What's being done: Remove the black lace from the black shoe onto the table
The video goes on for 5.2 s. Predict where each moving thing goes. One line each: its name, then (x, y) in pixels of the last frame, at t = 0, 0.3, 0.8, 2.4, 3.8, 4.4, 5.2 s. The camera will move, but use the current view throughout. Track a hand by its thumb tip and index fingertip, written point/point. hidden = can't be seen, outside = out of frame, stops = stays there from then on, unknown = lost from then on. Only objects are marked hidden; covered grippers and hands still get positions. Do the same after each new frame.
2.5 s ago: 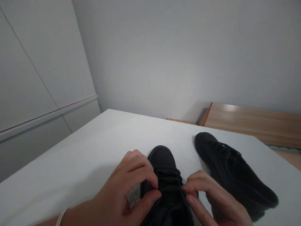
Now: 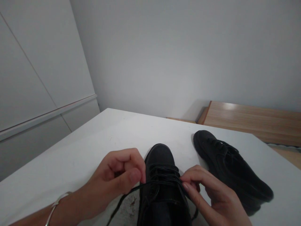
black shoelace: (164, 180) (167, 178) (168, 178) (168, 177) (164, 174) (167, 173) (167, 170)
left hand: (143, 163)/(137, 180) (153, 168)/(146, 179) (150, 176)/(150, 182) (155, 170)/(154, 169) (144, 159)/(142, 172) (150, 169)/(152, 175) (151, 168)/(150, 170)
right hand: (183, 182)/(181, 187) (186, 181)/(185, 190) (189, 181)/(185, 186) (194, 177)/(192, 176) unknown

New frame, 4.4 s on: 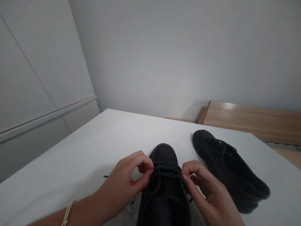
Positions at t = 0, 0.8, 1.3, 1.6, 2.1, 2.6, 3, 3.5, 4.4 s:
left hand: (151, 168)/(152, 174) (152, 167)/(151, 170) (151, 166)/(150, 171) (154, 166)/(151, 172) (152, 161)/(150, 168) (153, 161)/(146, 175) (154, 161)/(147, 175) (154, 163)/(149, 174) (151, 157)/(145, 171)
right hand: (183, 173)/(181, 178) (183, 174)/(180, 178) (189, 172)/(187, 169) (184, 173)/(180, 176) (188, 171)/(186, 170) (188, 170)/(185, 175) (185, 171)/(182, 178) (184, 173)/(182, 179) (192, 169)/(189, 176)

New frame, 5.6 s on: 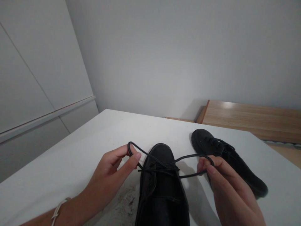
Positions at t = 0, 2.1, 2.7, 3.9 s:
left hand: (141, 152)/(138, 166) (148, 159)/(150, 165) (149, 164)/(151, 169) (144, 161)/(146, 166)

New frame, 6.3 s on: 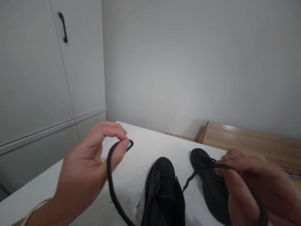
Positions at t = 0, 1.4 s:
black shoelace: (123, 217) (76, 184)
left hand: (125, 139)/(126, 142) (57, 189)/(66, 194)
right hand: (221, 169)/(224, 167) (167, 220)/outside

